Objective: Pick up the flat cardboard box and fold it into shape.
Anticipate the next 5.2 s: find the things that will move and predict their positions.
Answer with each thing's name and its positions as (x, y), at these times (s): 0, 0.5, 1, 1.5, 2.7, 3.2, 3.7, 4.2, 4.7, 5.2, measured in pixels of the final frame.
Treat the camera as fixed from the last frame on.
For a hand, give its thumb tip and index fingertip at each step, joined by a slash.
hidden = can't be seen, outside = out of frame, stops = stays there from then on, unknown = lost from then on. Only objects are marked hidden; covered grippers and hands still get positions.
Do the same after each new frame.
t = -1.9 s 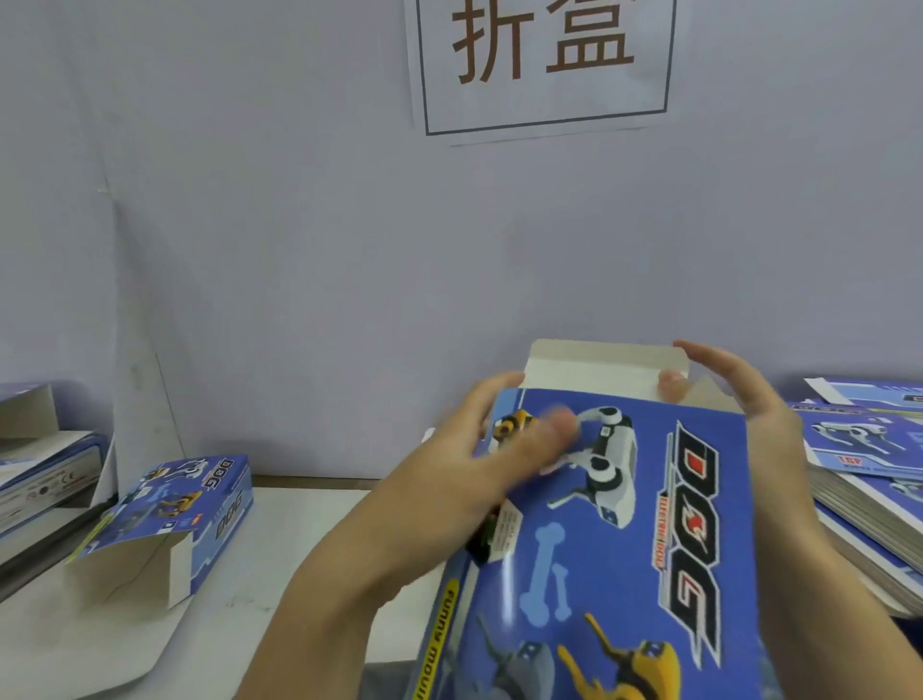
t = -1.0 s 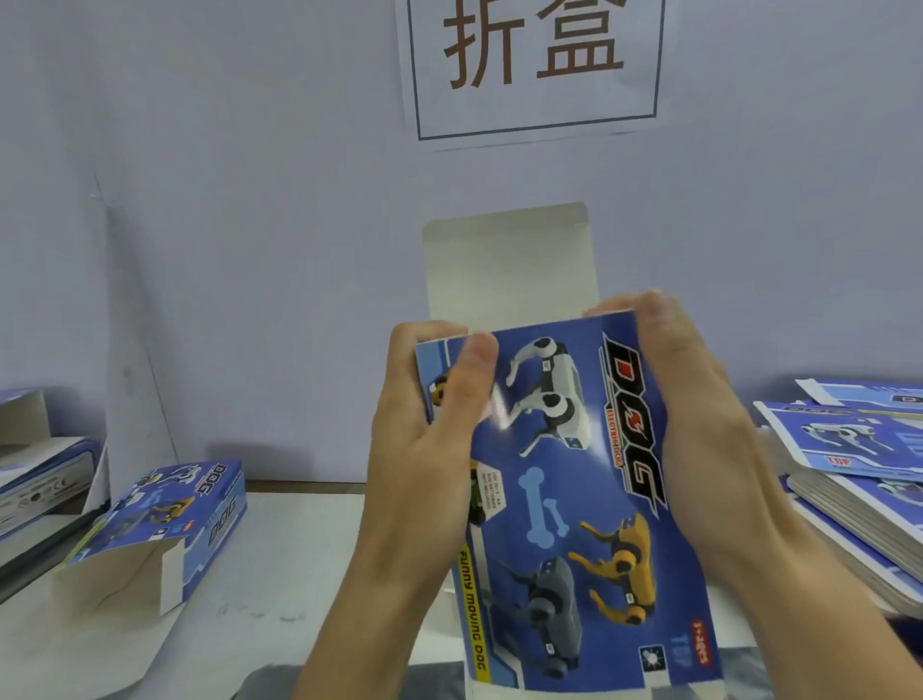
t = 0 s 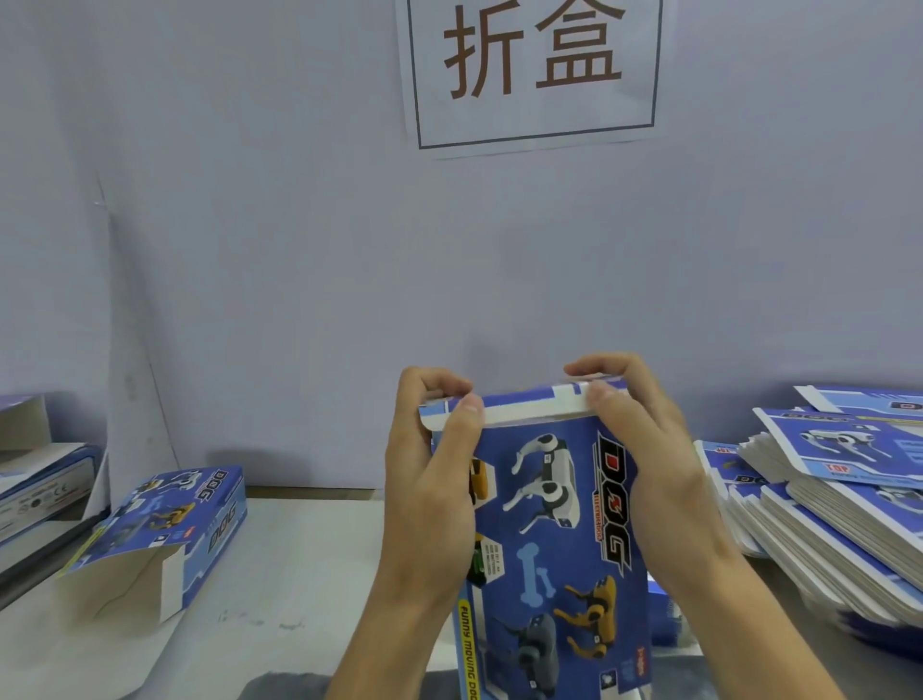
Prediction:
blue robot dog toy box: (545, 546) (543, 548) (553, 553) (545, 548) (396, 425) (468, 354) (491, 524) (531, 567) (533, 583) (528, 577)
left hand: (479, 397)/(479, 395) (480, 399)/(494, 397) (484, 390)/(517, 401) (524, 427)/(503, 399) (274, 382)/(261, 397) (387, 403)/(416, 415) (448, 394)/(420, 366) (499, 427)/(486, 439) (466, 451)/(462, 403) (425, 423)/(462, 422)
right hand: (590, 385)/(567, 383) (583, 405)/(575, 404) (609, 419)/(580, 412) (589, 409)/(575, 376) (595, 374)/(576, 348) (513, 389)/(543, 362) (517, 523)/(541, 389) (571, 420)/(531, 400) (562, 442)/(554, 406) (557, 438)/(555, 399)

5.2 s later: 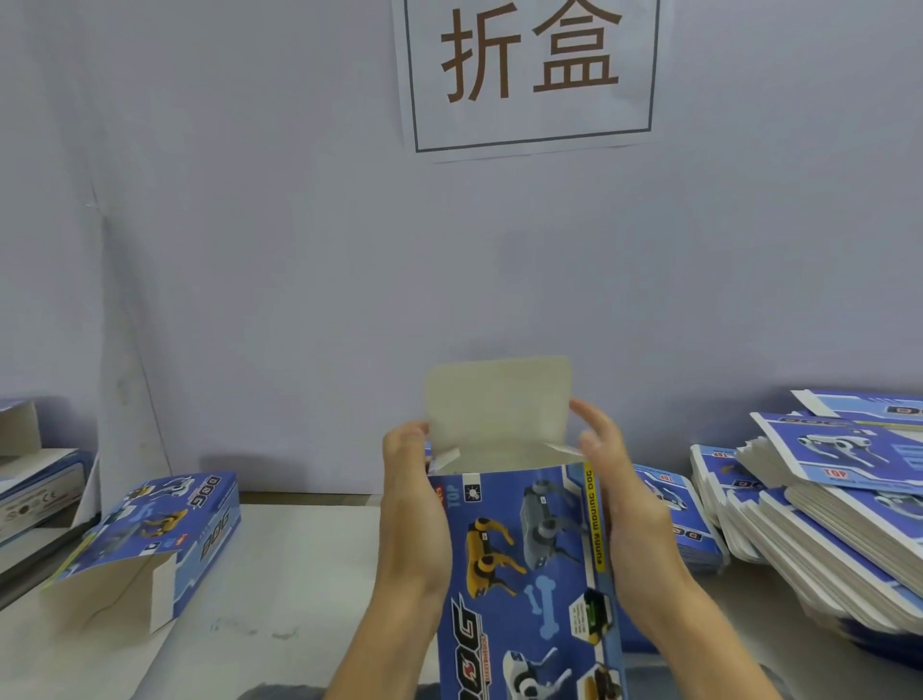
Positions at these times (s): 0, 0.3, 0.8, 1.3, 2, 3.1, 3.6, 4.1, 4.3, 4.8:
blue robot dog toy box: (526, 585) (555, 540) (526, 627) (556, 635) (605, 527) hidden hidden hidden hidden hidden
blue robot dog toy box: (598, 566) (598, 566) (598, 566) (598, 566) (598, 566) (598, 566) (539, 571) (555, 394) (551, 367) (508, 440)
left hand: (421, 428)/(459, 428) (424, 410)/(454, 415) (482, 476)/(484, 461) (501, 490)/(507, 488) (523, 547)/(516, 476) (505, 554)/(490, 491) (497, 564)/(498, 536) (428, 453)/(390, 419) (443, 432)/(415, 386) (481, 434)/(429, 399)
right hand: (555, 444)/(553, 404) (611, 391)/(587, 382) (547, 458)/(522, 463) (550, 498)/(546, 493) (763, 406)/(768, 396) (535, 548)/(531, 500) (534, 582)/(518, 538) (623, 409)/(601, 408) (691, 335)/(665, 355) (586, 411)/(605, 384)

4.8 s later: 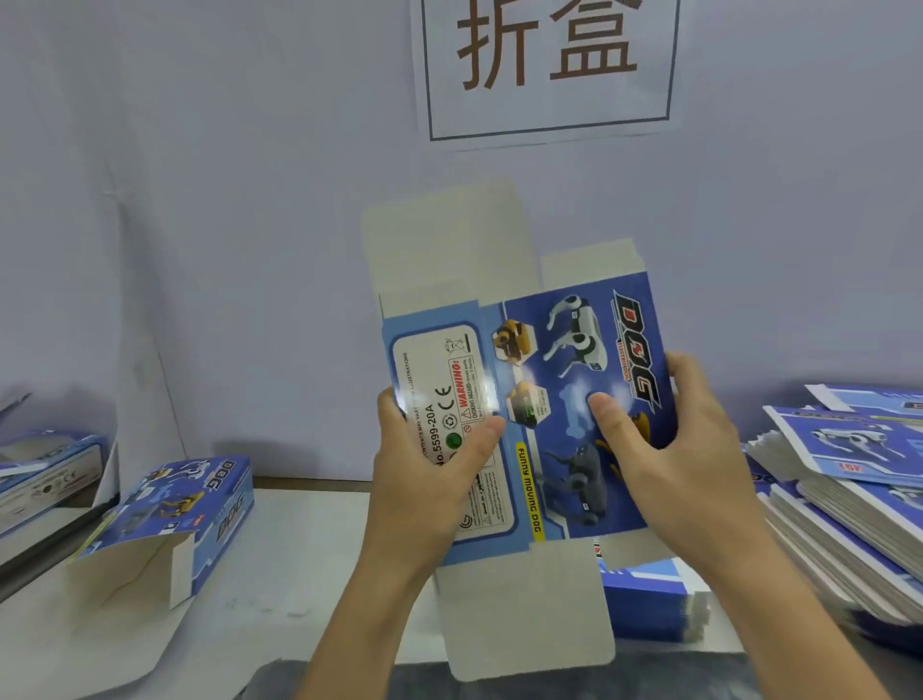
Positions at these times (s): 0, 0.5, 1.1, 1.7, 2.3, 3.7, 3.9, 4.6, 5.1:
blue robot dog toy box: (534, 419) (557, 443) (548, 478) (526, 480) (522, 448) (558, 481) (543, 468) (501, 486) (541, 505)
left hand: (495, 420)/(444, 386) (525, 452)/(518, 409) (528, 529)/(559, 433) (486, 497)/(499, 433) (483, 375)/(472, 376) (530, 413)/(501, 361) (552, 430)/(496, 372) (483, 389)/(455, 370) (520, 395)/(491, 391)
right hand: (601, 399)/(619, 374) (566, 394)/(605, 289) (562, 366)/(589, 433) (562, 372)/(600, 490) (627, 362)/(604, 330) (571, 418)/(624, 319) (562, 415)/(620, 336) (516, 437)/(583, 344) (576, 396)/(614, 327)

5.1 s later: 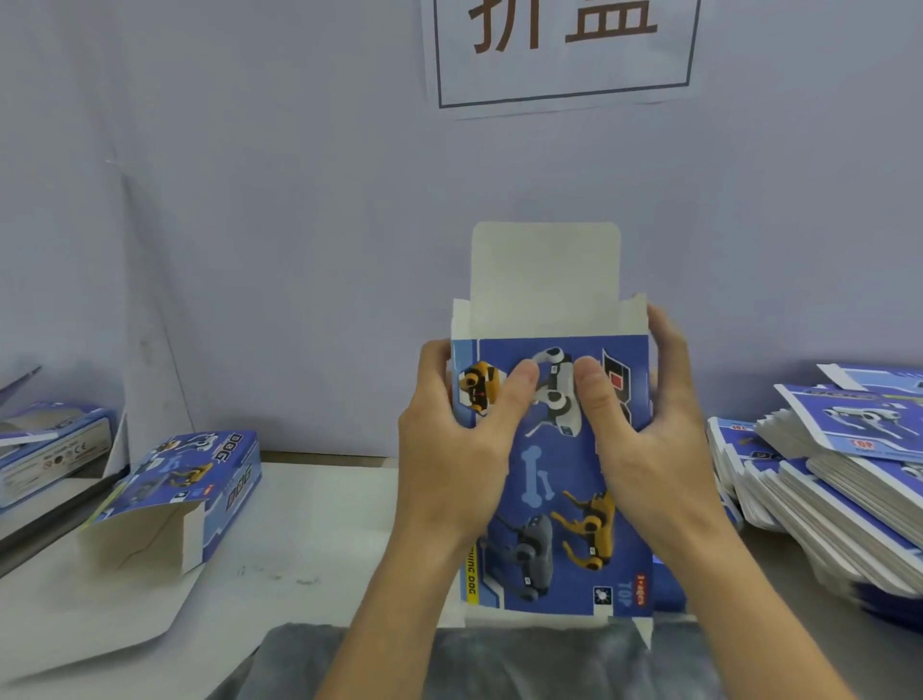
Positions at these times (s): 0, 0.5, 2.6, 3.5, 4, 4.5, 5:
blue robot dog toy box: (552, 473) (541, 480) (600, 565) (633, 595) (642, 573) (621, 535) (596, 471)
left hand: (532, 364)/(502, 361) (538, 358)/(501, 326) (464, 394)/(468, 400) (507, 413)/(503, 392) (483, 401)/(481, 373) (420, 359)/(398, 351) (539, 362)/(496, 275)
right hand: (589, 366)/(629, 297) (569, 367)/(578, 323) (579, 443)/(535, 443) (575, 417)/(564, 391) unknown

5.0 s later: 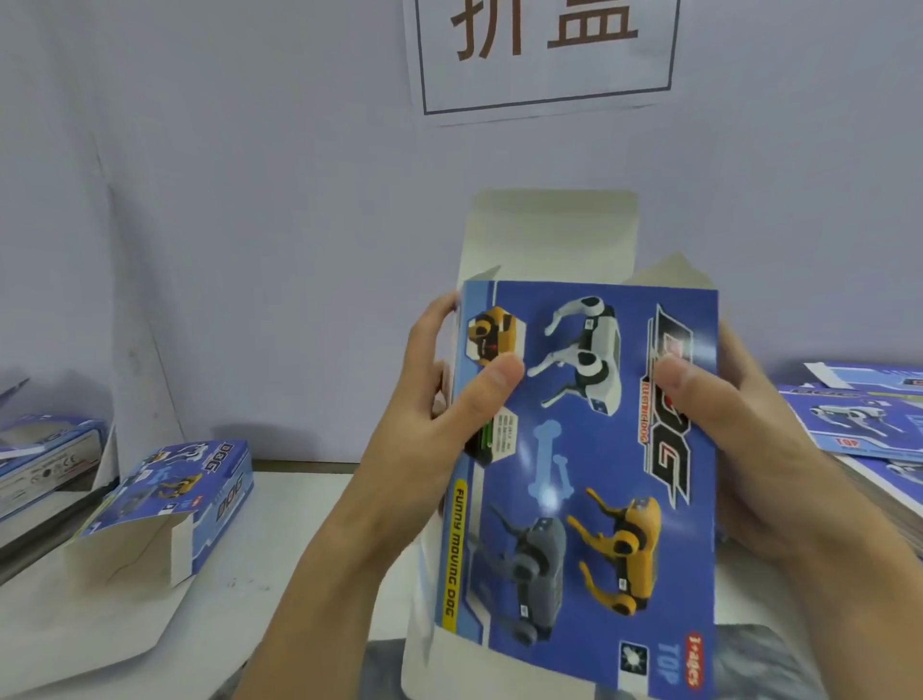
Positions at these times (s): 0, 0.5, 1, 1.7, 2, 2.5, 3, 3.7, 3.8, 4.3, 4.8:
blue robot dog toy box: (577, 476) (564, 467) (570, 463) (557, 486) (558, 493) (561, 521) (546, 535) (545, 523) (546, 526) (535, 539) (523, 541)
left hand: (515, 369)/(478, 281) (502, 332)/(507, 294) (494, 293)/(493, 289) (505, 317)/(490, 332) (498, 314)/(484, 360) (444, 327)/(464, 384) (421, 355)/(440, 375) (474, 330)/(489, 350) (465, 348)/(494, 359) (491, 336)/(476, 386) (522, 379)/(512, 385)
right hand: (654, 372)/(637, 310) (629, 349)/(615, 285) (627, 316)/(586, 311) (600, 305)/(558, 319) (602, 341)/(574, 394) (602, 343)/(589, 389) (590, 351)/(579, 395) (577, 344)/(563, 356) (588, 358)/(565, 366) (592, 359)/(556, 375) (554, 378)/(541, 382)

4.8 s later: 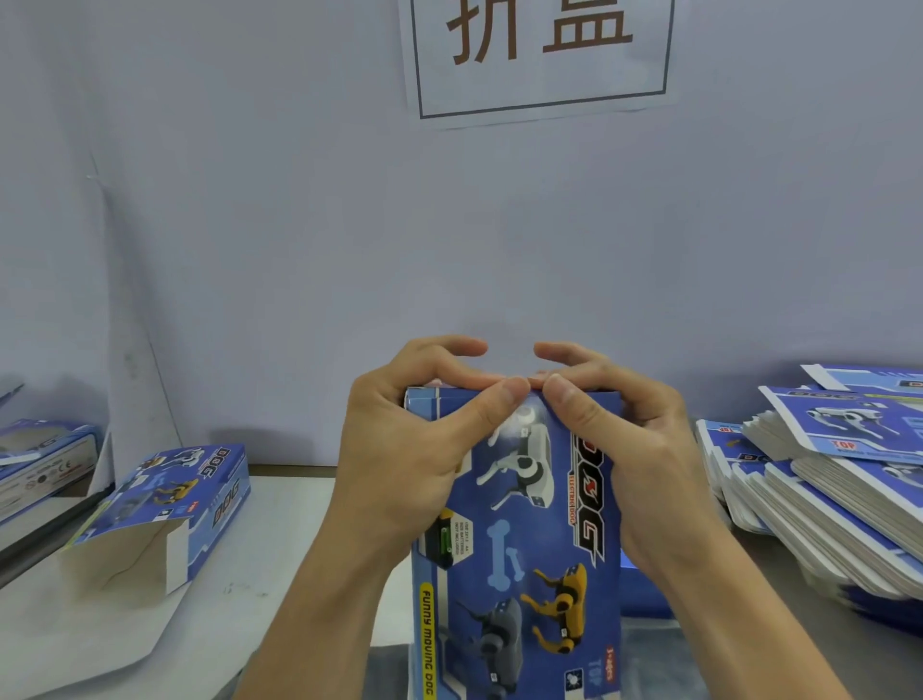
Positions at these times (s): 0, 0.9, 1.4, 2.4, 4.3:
blue robot dog toy box: (519, 548) (457, 417) (452, 338) (560, 429) (535, 516)
left hand: (517, 385)/(508, 391) (362, 319)/(348, 319) (370, 347)/(348, 351) (457, 364)/(420, 339) (570, 409)/(505, 287)
right hand: (550, 384)/(537, 387) (624, 328)/(606, 317) (522, 372)/(505, 393) (590, 395)/(669, 308) (600, 352)/(599, 334)

